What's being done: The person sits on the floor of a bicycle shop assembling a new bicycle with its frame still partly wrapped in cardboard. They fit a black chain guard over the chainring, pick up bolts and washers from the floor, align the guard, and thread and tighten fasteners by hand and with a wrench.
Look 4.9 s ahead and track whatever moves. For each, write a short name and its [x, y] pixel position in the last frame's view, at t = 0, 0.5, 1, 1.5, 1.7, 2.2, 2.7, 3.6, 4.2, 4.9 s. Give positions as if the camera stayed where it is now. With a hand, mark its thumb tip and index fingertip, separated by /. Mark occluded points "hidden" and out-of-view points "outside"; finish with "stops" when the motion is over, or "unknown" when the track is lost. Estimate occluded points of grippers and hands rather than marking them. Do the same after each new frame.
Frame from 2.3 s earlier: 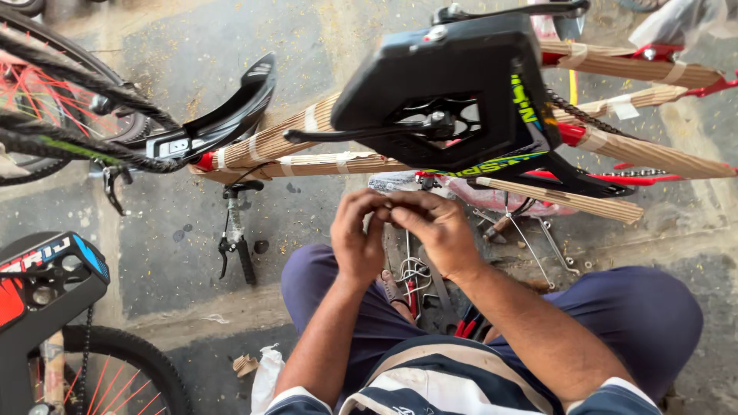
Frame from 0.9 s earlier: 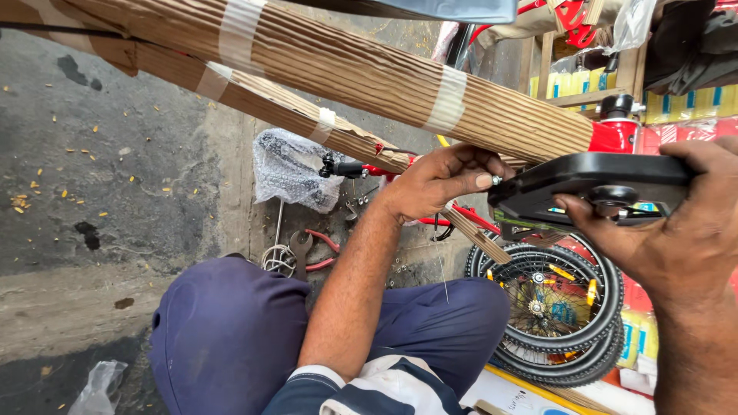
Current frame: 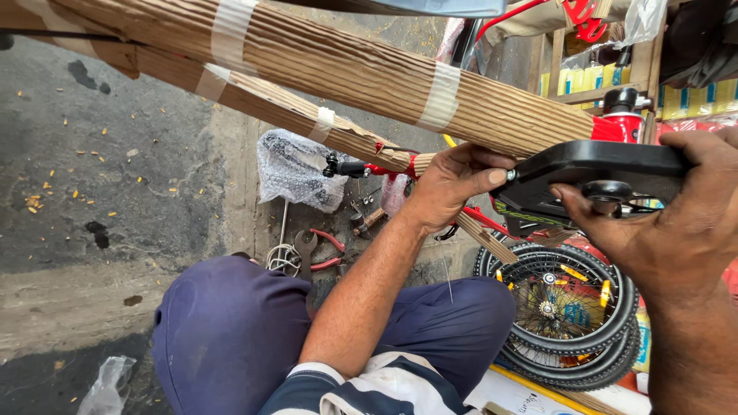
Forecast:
black chain guard: [594, 179] [588, 177] [570, 177] [558, 166] [553, 166] [561, 166] [577, 172] [573, 173] [578, 183] [577, 184]
small silver bolt: [511, 175] [509, 175] [481, 170] hidden hidden hidden hidden [505, 168] [507, 177] [506, 177]
left hand: [499, 177]/[505, 157] [497, 179]/[501, 163] [475, 170]/[479, 151] [438, 164]/[439, 139] [439, 159]/[437, 136] [432, 165]/[431, 146] [446, 170]/[453, 140] [494, 175]/[497, 158] [497, 186]/[502, 168] [497, 186]/[502, 169]
right hand: [565, 187]/[672, 148] [563, 187]/[667, 144] [546, 182]/[654, 134] [545, 181]/[646, 123] [546, 184]/[640, 126] [544, 178]/[643, 126] [540, 194]/[645, 133] [553, 189]/[644, 141] [559, 190]/[651, 151] [558, 191]/[652, 152]

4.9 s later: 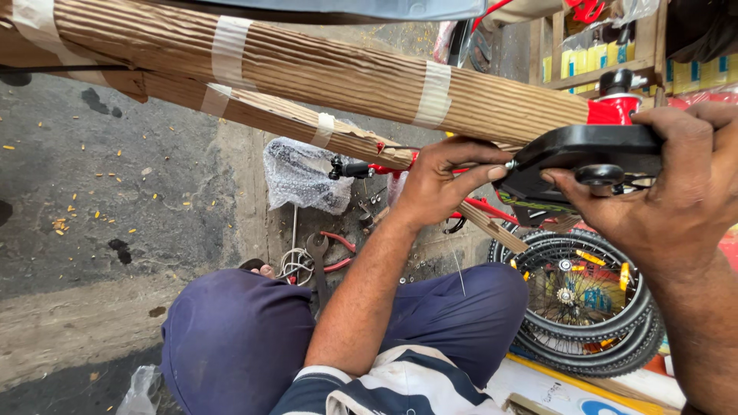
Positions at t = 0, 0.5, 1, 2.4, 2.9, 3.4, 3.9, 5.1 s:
black chain guard: [582, 167] [583, 166] [582, 164] [648, 163] [642, 162] [634, 171] [648, 178] [595, 161]
left hand: [501, 174]/[506, 157] [501, 170]/[507, 143] [495, 170]/[499, 145] [455, 165]/[458, 133] [434, 155]/[431, 144] [427, 154]/[430, 146] [444, 155]/[453, 149] [385, 131]/[382, 130]
right hand: [562, 175]/[652, 129] [562, 174]/[650, 131] [556, 174]/[646, 125] [542, 161]/[626, 111] [552, 157]/[617, 109] [570, 154]/[602, 111] [573, 153]/[600, 125] [552, 127]/[568, 110]

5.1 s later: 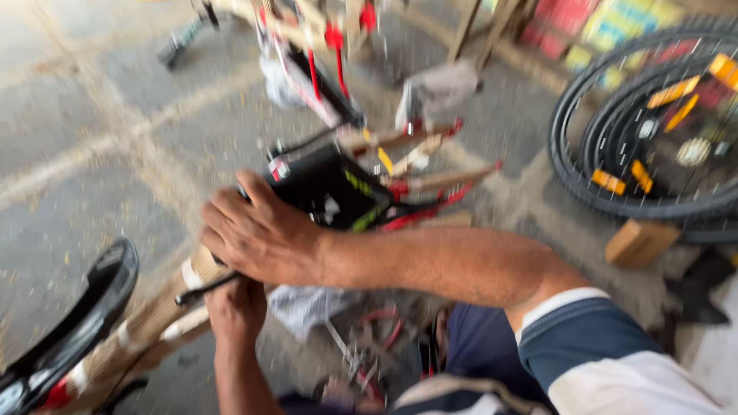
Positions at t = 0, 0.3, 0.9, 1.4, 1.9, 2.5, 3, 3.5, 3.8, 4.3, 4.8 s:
black chain guard: [317, 194] [306, 204] [301, 216] [294, 213] [294, 218] [297, 211] [274, 215] [266, 220] [289, 209] [306, 202] [314, 200]
left hand: [256, 273]/[253, 274] [256, 280]/[248, 278] [255, 276]/[250, 271] [260, 270]/[254, 264] [256, 273]/[252, 265] [276, 282]/[268, 265] [246, 278]/[248, 270] [244, 277]/[240, 270] [249, 274]/[244, 266] [171, 273]/[175, 267] [238, 234]/[241, 211]
right hand: [228, 245]/[227, 228] [213, 279]/[195, 265] [426, 238]/[439, 218] [415, 239]/[417, 236] [359, 253]/[370, 242] [373, 243]/[382, 229] [415, 226]/[412, 219] [424, 214]/[419, 212] [423, 207]/[417, 208] [420, 194]/[414, 188] [324, 145]/[295, 134]

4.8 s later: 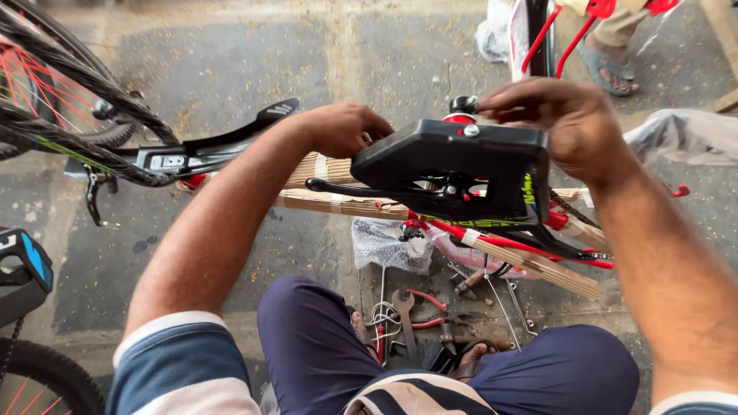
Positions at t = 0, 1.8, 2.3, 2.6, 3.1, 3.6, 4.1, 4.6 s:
black chain guard: [461, 171] hidden hidden hidden [405, 178] [456, 179] [460, 170] [455, 160]
large flat open-ended wrench: [407, 323] [407, 323] [407, 323] [407, 323] [407, 323] [407, 323] [390, 321] [676, 290]
right hand: [526, 134]/[502, 105] [582, 270]/[542, 245] outside/[642, 390] [617, 412]/[617, 401] [541, 362]/[547, 362] [403, 307]/[405, 295] [375, 303]/[383, 296] outside

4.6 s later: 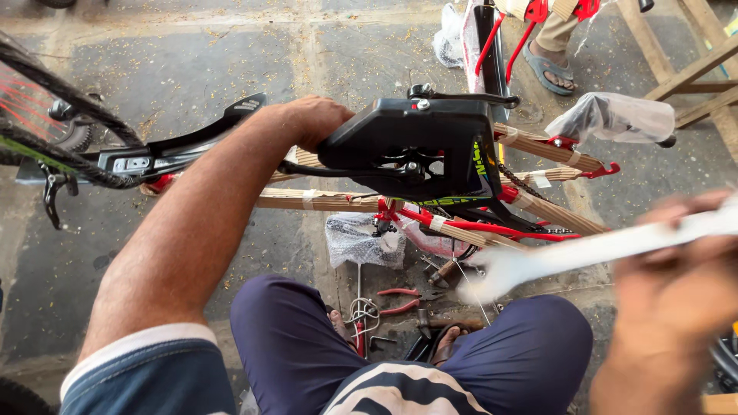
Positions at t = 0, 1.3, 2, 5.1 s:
black chain guard: [417, 150] [415, 151] [417, 155] [399, 158]
large flat open-ended wrench: [611, 246] [491, 50] [499, 22] [426, 59]
left hand: [346, 155]/[353, 133] [349, 154]/[357, 135] [475, 106]/[494, 50] [423, 89]/[410, 94]
right hand: [702, 238]/[693, 230] [481, 54]/[484, 57] [458, 63]/[468, 65] [594, 199]/[608, 205]

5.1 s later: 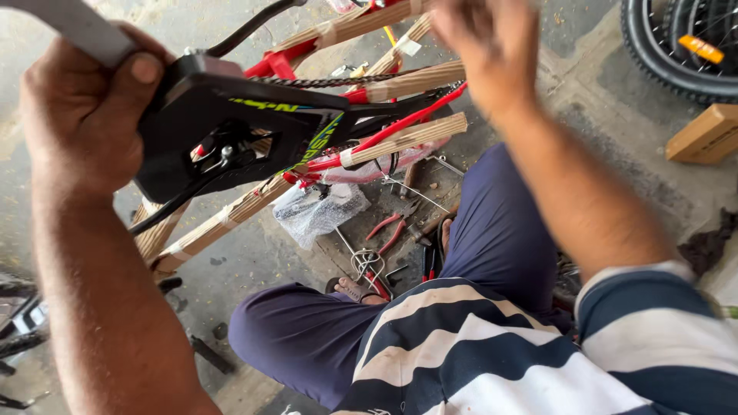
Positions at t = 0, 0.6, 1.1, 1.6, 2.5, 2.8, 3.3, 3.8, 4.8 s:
black chain guard: [236, 129] [230, 133] [240, 129] [201, 129] [262, 147] [322, 139] [322, 139] [322, 139] hidden
large flat open-ended wrench: [81, 29] [191, 27] [274, 108] [320, 154] [509, 253] [499, 296] [490, 341] stops
left hand: [153, 53]/[155, 68] outside unknown
right hand: [446, 27]/[461, 22] [430, 105]/[433, 97] [424, 103]/[427, 96] [409, 204]/[397, 189] [505, 263]/[519, 262] [504, 301]/[513, 300] [516, 240]/[521, 238] [495, 220]/[502, 216] [521, 271]/[514, 272]

